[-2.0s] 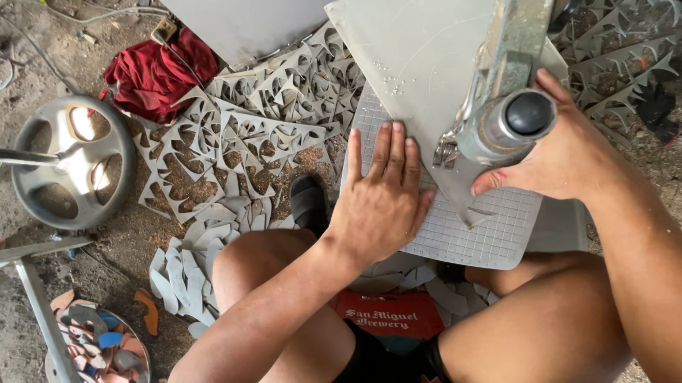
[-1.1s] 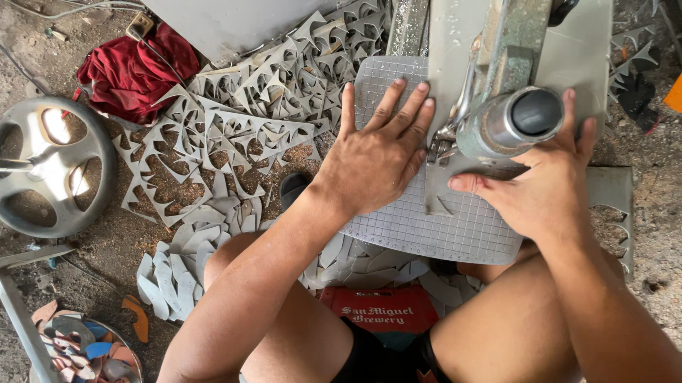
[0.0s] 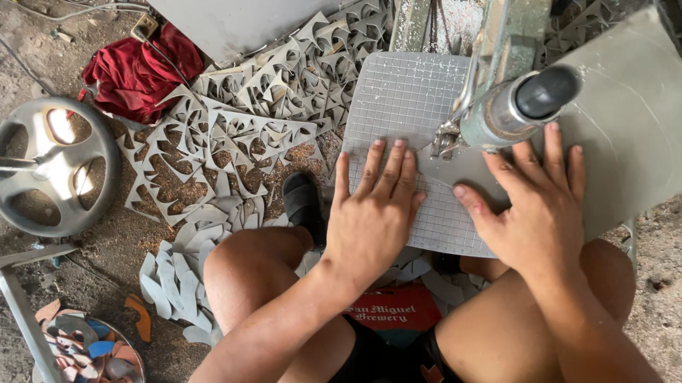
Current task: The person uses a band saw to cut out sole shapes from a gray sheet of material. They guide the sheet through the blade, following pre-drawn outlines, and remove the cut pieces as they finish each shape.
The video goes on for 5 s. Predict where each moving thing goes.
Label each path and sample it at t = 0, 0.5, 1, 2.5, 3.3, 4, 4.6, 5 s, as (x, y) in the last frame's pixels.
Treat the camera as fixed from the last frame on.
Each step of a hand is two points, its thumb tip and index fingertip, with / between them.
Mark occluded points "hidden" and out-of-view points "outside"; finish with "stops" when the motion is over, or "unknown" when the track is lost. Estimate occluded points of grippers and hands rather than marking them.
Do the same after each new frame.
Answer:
gray sheet with drawn outlines: (591, 133) (592, 142) (574, 116) (372, 109) (368, 134) (369, 124) (369, 105) (365, 97)
left hand: (420, 193)/(407, 153) (433, 186)/(412, 133) (431, 170)/(412, 115) (404, 211)/(403, 149) (435, 224)/(413, 152) (431, 215)/(412, 139) (430, 197)/(418, 118) (432, 187)/(417, 108)
right hand: (457, 192)/(485, 150) (454, 177)/(483, 148) (456, 160)/(486, 145) (455, 229)/(453, 200) (484, 226)/(466, 206) (474, 214)/(460, 196) (470, 201)/(456, 181) (472, 183)/(458, 167)

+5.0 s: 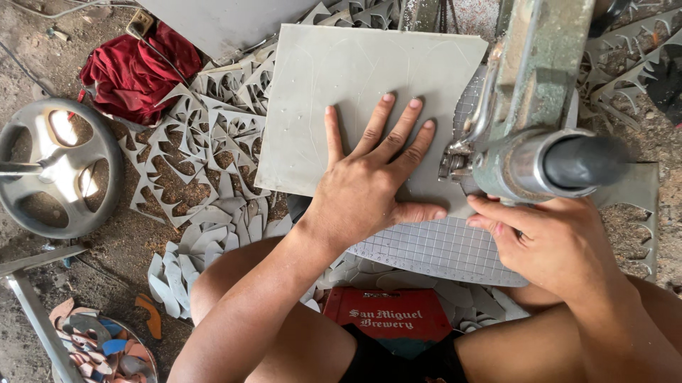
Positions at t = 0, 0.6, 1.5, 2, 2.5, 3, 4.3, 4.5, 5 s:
gray sheet with drawn outlines: (368, 115) (361, 119) (339, 175) (334, 175) (326, 179) (339, 201) (460, 265) (464, 262) (473, 249)
left hand: (443, 221)/(428, 128) (450, 212)/(420, 121) (437, 217)/(397, 139) (446, 205)/(396, 135) (456, 198)/(389, 125) (439, 231)/(418, 128) (440, 294)/(421, 233) (437, 282)/(419, 229) (440, 269)/(423, 217)
right hand: (489, 216)/(473, 199) (499, 198)/(488, 189) (518, 150)/(528, 147) (511, 135)/(514, 129) (515, 123)/(523, 118) (495, 97)/(488, 80) (511, 275)/(525, 254) (510, 261)/(522, 240) (517, 247)/(528, 223)

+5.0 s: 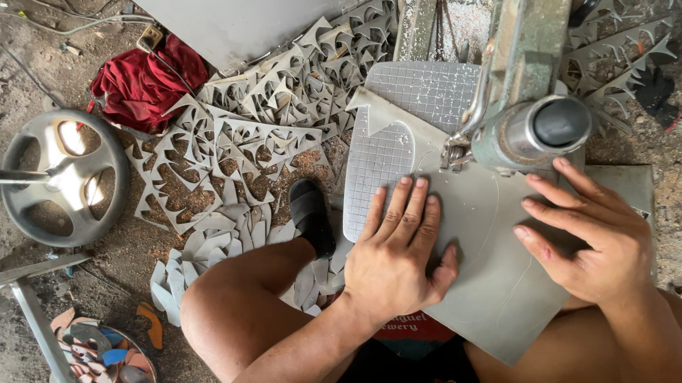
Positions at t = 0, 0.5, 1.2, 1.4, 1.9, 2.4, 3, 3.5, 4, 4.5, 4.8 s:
gray sheet with drawn outlines: (480, 229) (484, 220) (486, 199) (489, 195) (498, 183) (509, 184) (503, 169) (504, 152) (499, 132) (485, 113) (466, 102)
left hand: (448, 247)/(430, 198) (450, 233)/(430, 185) (459, 209)/(421, 151) (466, 205)/(422, 146) (482, 195)/(422, 140) (470, 196)/(424, 141) (427, 189)/(411, 135) (427, 173)/(413, 120) (425, 157)/(412, 102) (427, 144)/(403, 92) (426, 129)/(398, 85)
right hand: (522, 228)/(531, 204) (527, 214)/(536, 189) (529, 188)/(539, 169) (533, 179)/(540, 162) (543, 151)/(550, 134) (560, 136)/(585, 108) (470, 257)/(492, 181) (472, 246)/(505, 174) (475, 228)/(505, 156) (486, 209)/(514, 136) (519, 145)/(512, 109)

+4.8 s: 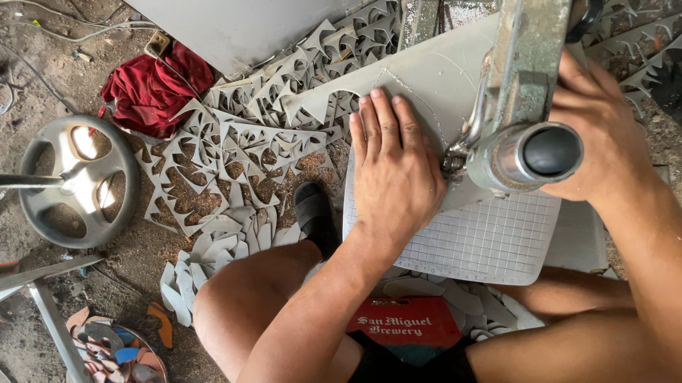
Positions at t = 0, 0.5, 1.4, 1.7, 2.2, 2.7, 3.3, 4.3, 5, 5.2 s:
gray sheet with drawn outlines: (464, 112) (444, 101) (415, 88) (412, 84) (388, 91) (377, 111) (342, 171) (338, 170) stops
left hand: (422, 140)/(394, 96) (409, 135)/(384, 94) (423, 213)/(396, 110) (428, 206)/(400, 107) (435, 201)/(410, 108) (445, 203)/(423, 113) (443, 228)/(403, 157) (418, 237)/(414, 190) (427, 202)/(418, 160) (428, 198)/(419, 160)
right hand: (519, 153)/(510, 118) (515, 91)/(508, 72) (523, 12)/(511, 0) (479, 28)/outside (411, 20)/outside unknown

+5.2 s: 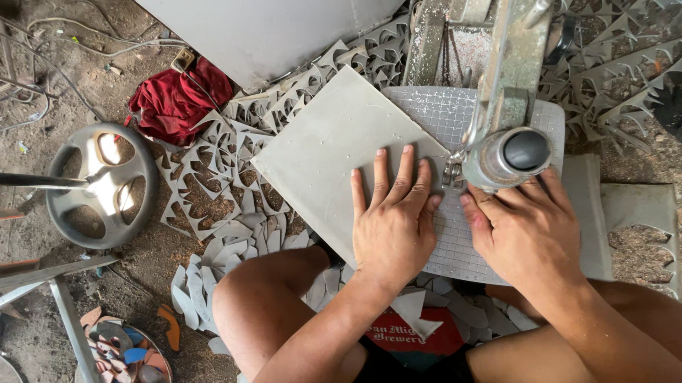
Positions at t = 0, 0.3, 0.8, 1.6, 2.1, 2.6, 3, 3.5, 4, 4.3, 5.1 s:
gray sheet with drawn outlines: (348, 165) (347, 166) (352, 158) (396, 85) (403, 70) (477, 121) (530, 140) (519, 169) (510, 180) (507, 176) (504, 162)
cut sole piece with tan underside: hidden hidden hidden hidden (363, 112) (388, 218) (406, 297) stops
right hand: (466, 201)/(471, 183) (467, 199)/(471, 184) (474, 199)/(474, 183) (493, 166)/(486, 146) (494, 176)/(489, 149) (467, 268)/(468, 249) (501, 218)/(515, 173) (496, 257)/(516, 225) (474, 257)/(479, 210) (473, 251)/(479, 206) (475, 240)/(489, 201)

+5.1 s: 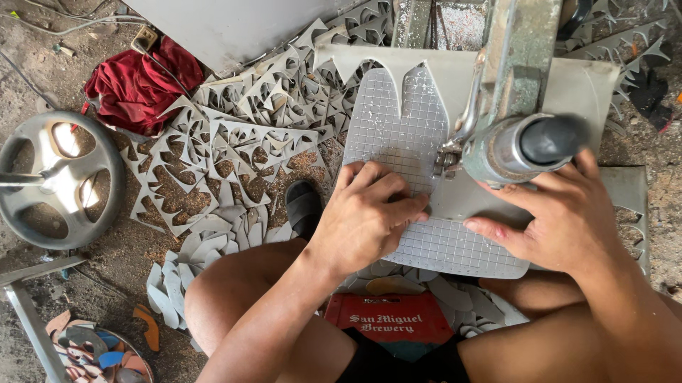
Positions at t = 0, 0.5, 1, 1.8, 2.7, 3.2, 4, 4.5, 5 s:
gray sheet with drawn outlines: (511, 138) (510, 126) (519, 108) (551, 166) (551, 161) (553, 140) (544, 175) (481, 292) (429, 279)
jagged gray offcut strip: hidden hidden hidden hidden hidden hidden (592, 12) outside (637, 303)
left hand: (415, 221)/(425, 206) (408, 209)/(424, 195) (405, 190)/(420, 183) (422, 162)/(416, 136) (425, 144)/(425, 114) (423, 131)/(420, 100) (355, 76)/(334, 38) (457, 300)/(427, 221) (417, 266)/(404, 194)
right hand: (471, 228)/(486, 184) (472, 216)/(492, 173) (468, 206)/(494, 162) (482, 221)/(505, 190) (479, 196)/(505, 167) (498, 174)/(537, 124) (502, 205)/(533, 160) (488, 339)/(483, 264) (457, 345)/(455, 263)

